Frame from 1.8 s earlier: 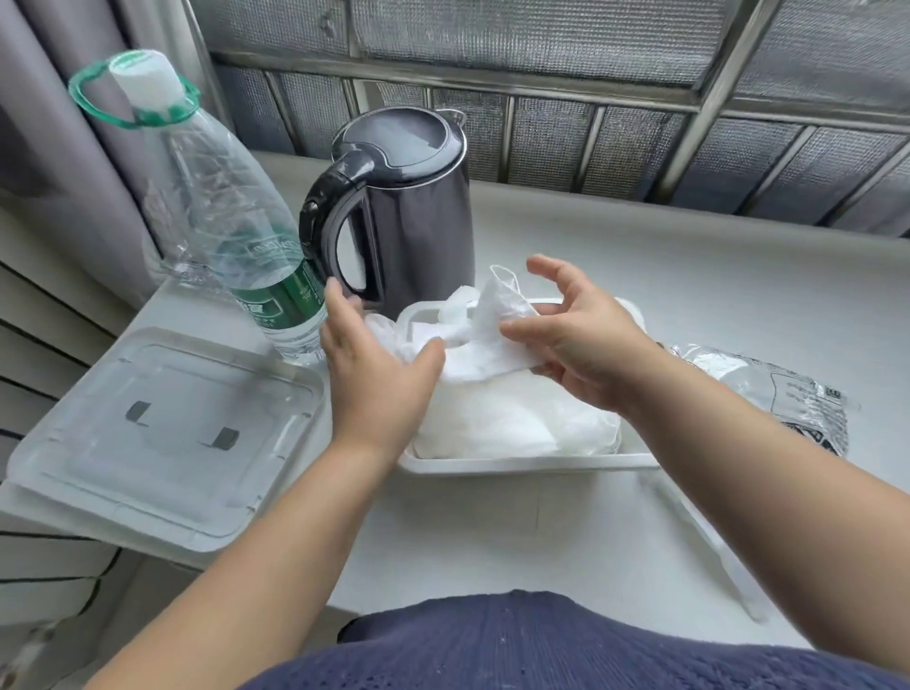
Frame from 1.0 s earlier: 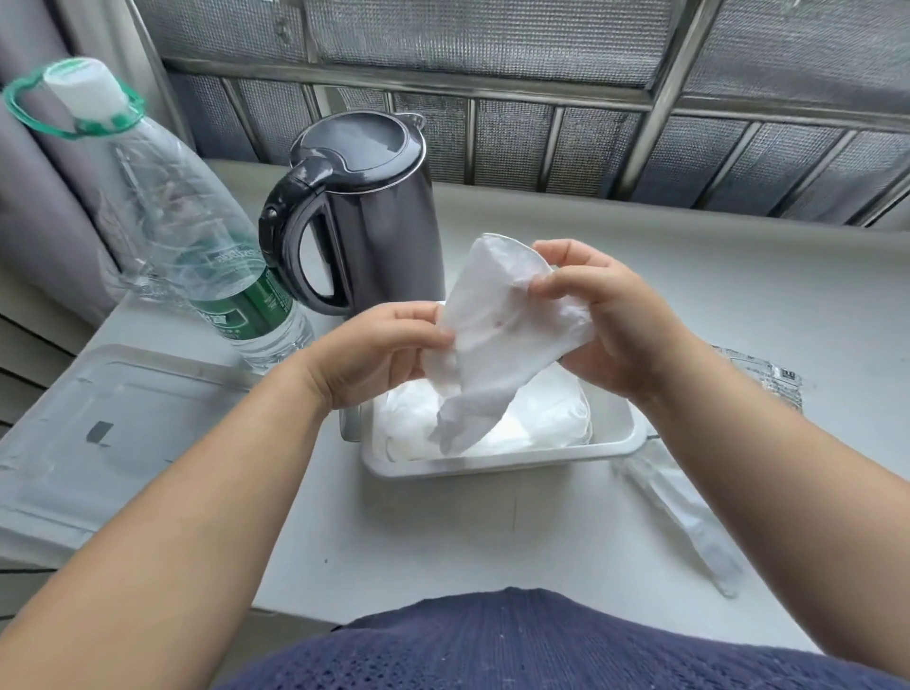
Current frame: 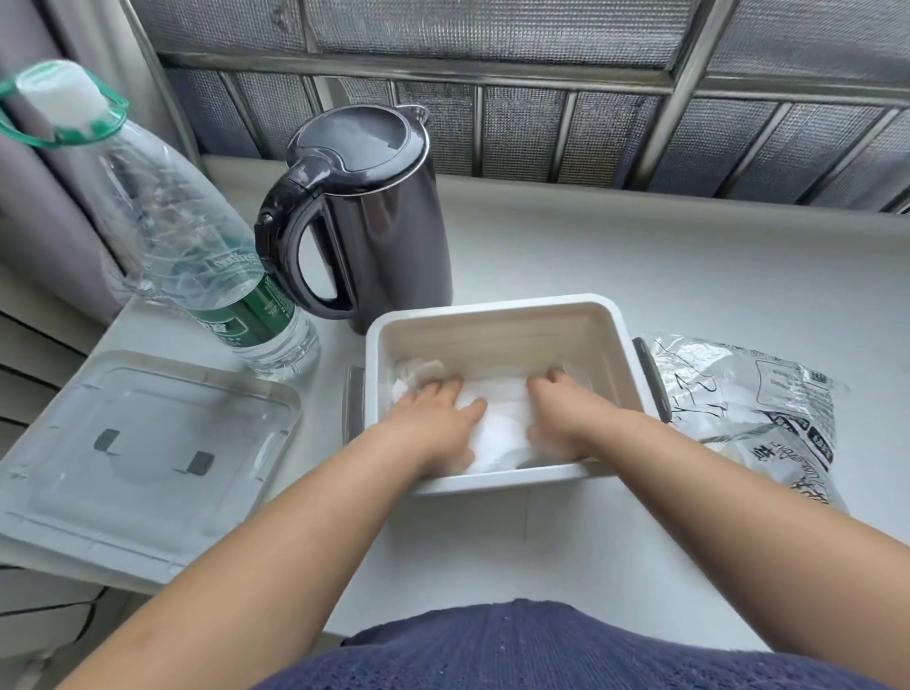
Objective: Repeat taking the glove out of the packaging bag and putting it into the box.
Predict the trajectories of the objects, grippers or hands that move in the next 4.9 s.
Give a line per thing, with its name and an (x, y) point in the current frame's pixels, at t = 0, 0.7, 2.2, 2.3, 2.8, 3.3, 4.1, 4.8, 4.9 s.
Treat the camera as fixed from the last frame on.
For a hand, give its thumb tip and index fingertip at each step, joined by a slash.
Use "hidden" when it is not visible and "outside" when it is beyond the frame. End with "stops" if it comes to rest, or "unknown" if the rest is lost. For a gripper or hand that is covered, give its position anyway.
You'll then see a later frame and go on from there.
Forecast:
clear printed packaging bag: (746, 415) (746, 415) (776, 473) (788, 476) (767, 424) stops
white disposable glove: (498, 420) (452, 406) hidden hidden hidden hidden hidden hidden hidden
white disposable glove: hidden hidden hidden hidden (831, 577) (847, 602) (445, 450) (478, 389) (484, 410)
left hand: (465, 444)/(482, 393) (569, 408)/(574, 391) (673, 594)/(689, 531) (681, 583)/(694, 510) (686, 557)/(687, 511) (731, 500)/(693, 424) (358, 312)/(412, 329) (444, 356)/(420, 355) (441, 371)/(421, 329)
right hand: (535, 419)/(533, 393) (650, 406)/(641, 398) (736, 532)/(739, 553) (746, 516)/(757, 541) (813, 471)/(821, 505) (770, 397)/(806, 445) (427, 354)/(416, 350) (544, 350)/(542, 371) (552, 355)/(554, 376)

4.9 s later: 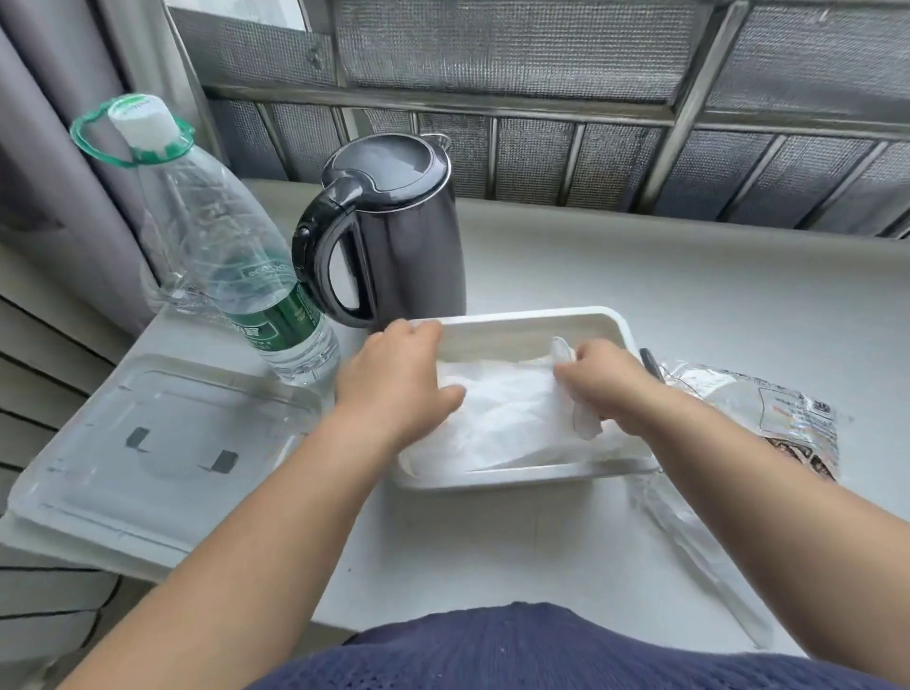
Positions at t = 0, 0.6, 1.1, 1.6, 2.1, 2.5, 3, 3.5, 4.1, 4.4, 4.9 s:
white disposable glove: (500, 410) (511, 425) (540, 435) (540, 435) (540, 435) (540, 435) (540, 435) hidden hidden hidden hidden
white disposable glove: hidden hidden hidden hidden (736, 539) (803, 562) (732, 479) (466, 406) (480, 302) (471, 344) (521, 414)
left hand: (460, 375)/(441, 337) (470, 448)/(486, 398) (526, 404)/(521, 380) (662, 501)/(650, 426) (667, 511)/(651, 425) (701, 531)/(710, 497) (688, 450)/(708, 438) (427, 326)/(440, 323) (438, 331)/(488, 396) (413, 326)/(409, 318) (489, 412)/(505, 392)
right hand: (563, 364)/(564, 385) (559, 419)/(548, 401) (609, 375)/(602, 353) (706, 560)/(716, 539) (750, 507)/(749, 528) (822, 448)/(845, 510) (778, 379)/(708, 389) (543, 319)/(551, 306) (488, 277)/(445, 276) (538, 332)/(527, 330) (573, 370)/(559, 351)

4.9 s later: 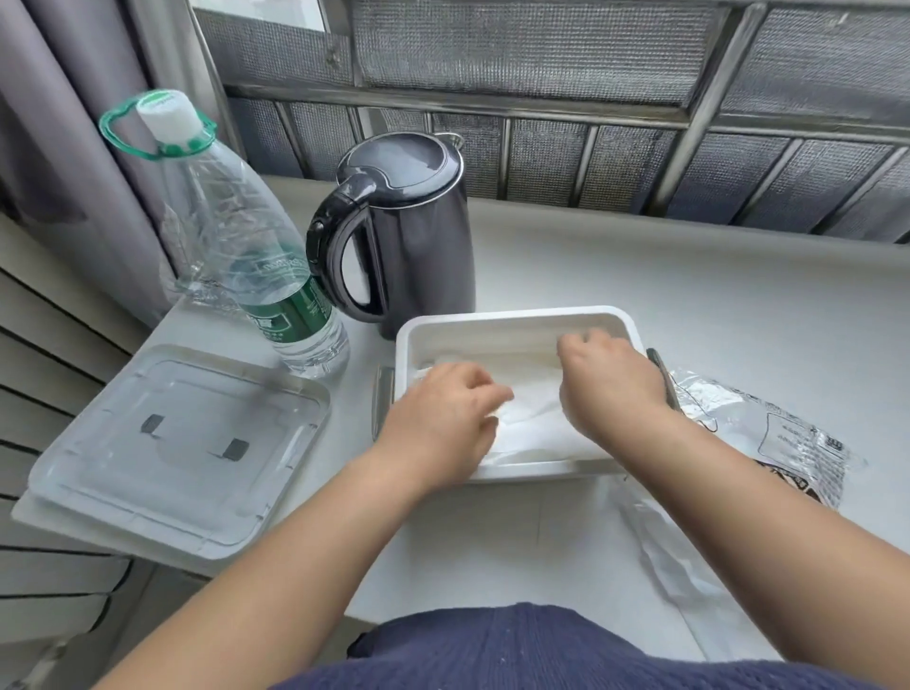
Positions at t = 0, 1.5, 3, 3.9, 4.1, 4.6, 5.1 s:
white plastic storage box: (523, 394) (509, 402) (508, 372) stops
clear printed packaging bag: (761, 441) (761, 441) (768, 469) (730, 465) (722, 462) (790, 468) (790, 468)
white disposable glove: (526, 413) (549, 411) (549, 411) (549, 411) (549, 411) (549, 411) hidden
white disposable glove: hidden hidden hidden (616, 529) (622, 522) (634, 454) (534, 428)
left hand: (495, 409)/(511, 390) (545, 495)/(521, 466) (664, 512)/(696, 516) (618, 540)/(613, 541) (615, 515)/(622, 523) (634, 434)/(647, 445) (524, 450)/(534, 418)
right hand: (579, 371)/(566, 352) (625, 370)/(618, 347) (729, 505)/(691, 465) (636, 503)/(679, 453) (679, 486)/(696, 440) (742, 433)/(712, 431) (573, 397)/(557, 357)

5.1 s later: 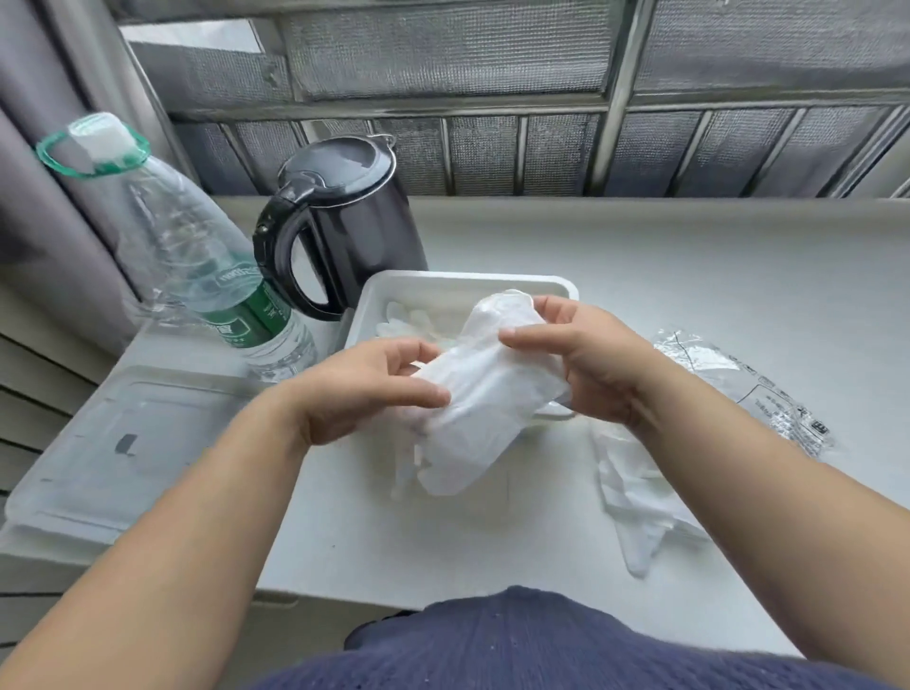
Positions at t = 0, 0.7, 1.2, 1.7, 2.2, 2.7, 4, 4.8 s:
clear printed packaging bag: (739, 391) (739, 391) (739, 391) (739, 391) (698, 403) (704, 404) (702, 388) (702, 388)
white disposable glove: (481, 391) (474, 377) (473, 375) (435, 358) (435, 358) (435, 358) hidden hidden
white disposable glove: hidden hidden hidden hidden (645, 493) (657, 486) (402, 344) (455, 363)
left hand: (454, 400)/(466, 373) (428, 370)/(446, 365) (439, 377)/(452, 367) (538, 386)/(552, 377) (619, 489)/(640, 473) (610, 469)/(667, 465) (386, 365)/(401, 349) (434, 401)/(462, 366)
right hand: (494, 347)/(483, 317) (512, 339)/(495, 319) (504, 340)/(499, 321) (614, 398)/(630, 366) (679, 440)/(683, 388) (663, 464)/(661, 416) (451, 295)/(449, 306) (515, 373)/(507, 365)

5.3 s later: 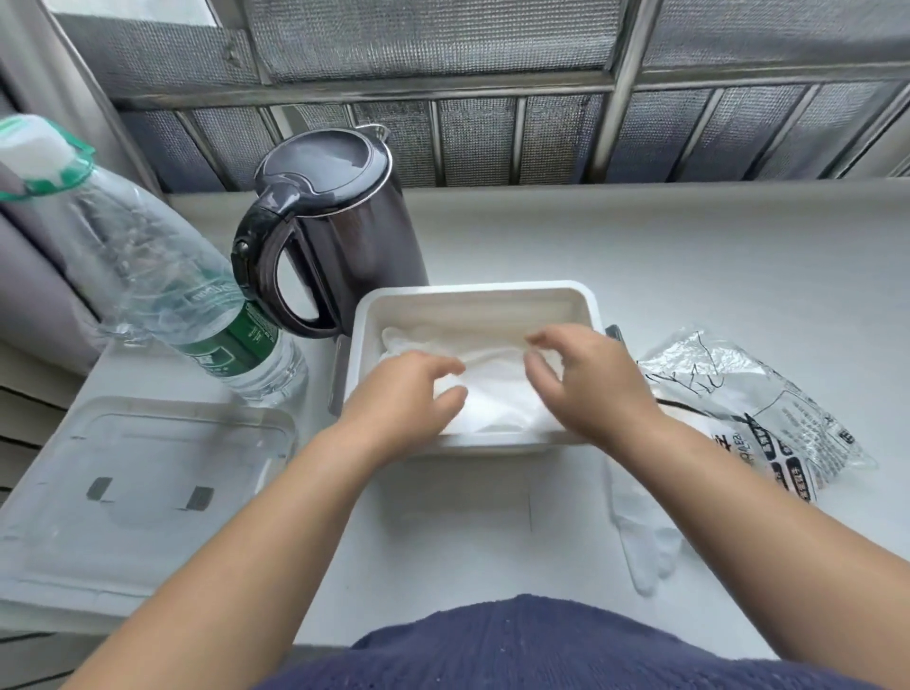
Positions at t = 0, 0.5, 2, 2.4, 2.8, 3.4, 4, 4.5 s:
white disposable glove: hidden (715, 552) (598, 476) (473, 397) (449, 349) (464, 373) (480, 396) (484, 398)
left hand: (460, 384)/(465, 359) (654, 503)/(676, 509) (536, 446)/(539, 413) (387, 363)/(381, 351) (369, 286)/(376, 291) (383, 340)/(373, 281) (452, 409)/(443, 422) (444, 400)/(458, 391)
right hand: (528, 348)/(524, 335) (699, 452)/(695, 406) (576, 388)/(555, 380) (516, 326)/(523, 330) (516, 324)/(514, 318) (546, 310)/(540, 304) (528, 388)/(521, 386) (526, 359)/(516, 342)

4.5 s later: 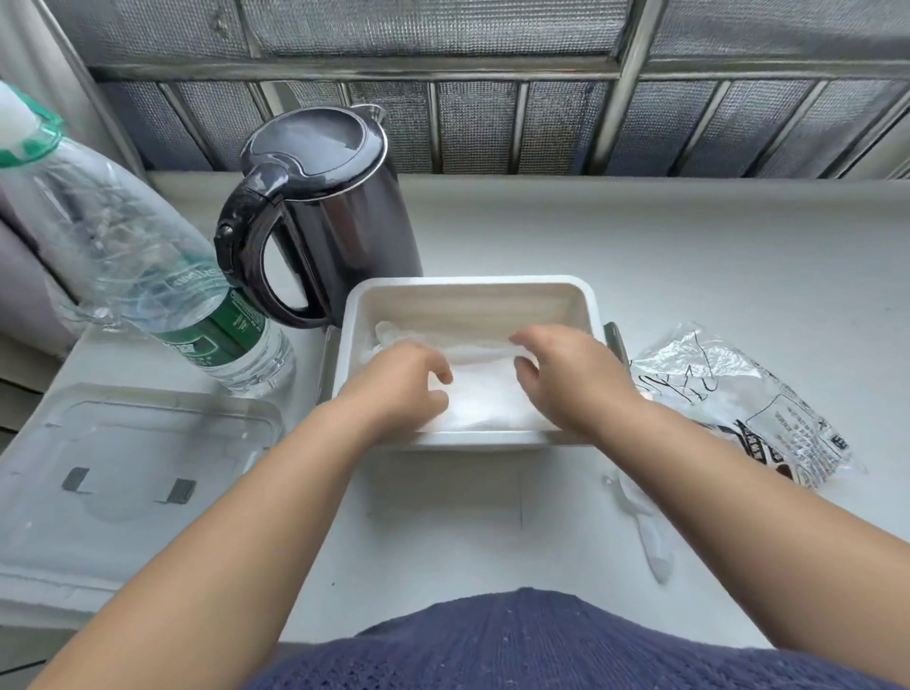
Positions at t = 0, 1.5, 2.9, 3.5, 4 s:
clear printed packaging bag: (739, 410) (715, 445) (694, 459) stops
white disposable glove: hidden (673, 464) (700, 493) (538, 397) (469, 381)
left hand: (438, 392)/(453, 383) (696, 494)/(666, 457) (690, 410)/(709, 390) (475, 374)/(468, 363) (389, 417)/(412, 398)
right hand: (523, 352)/(513, 334) (730, 367)/(709, 394) (719, 397)/(640, 407) (585, 322)/(584, 329) (501, 261)/(493, 273)

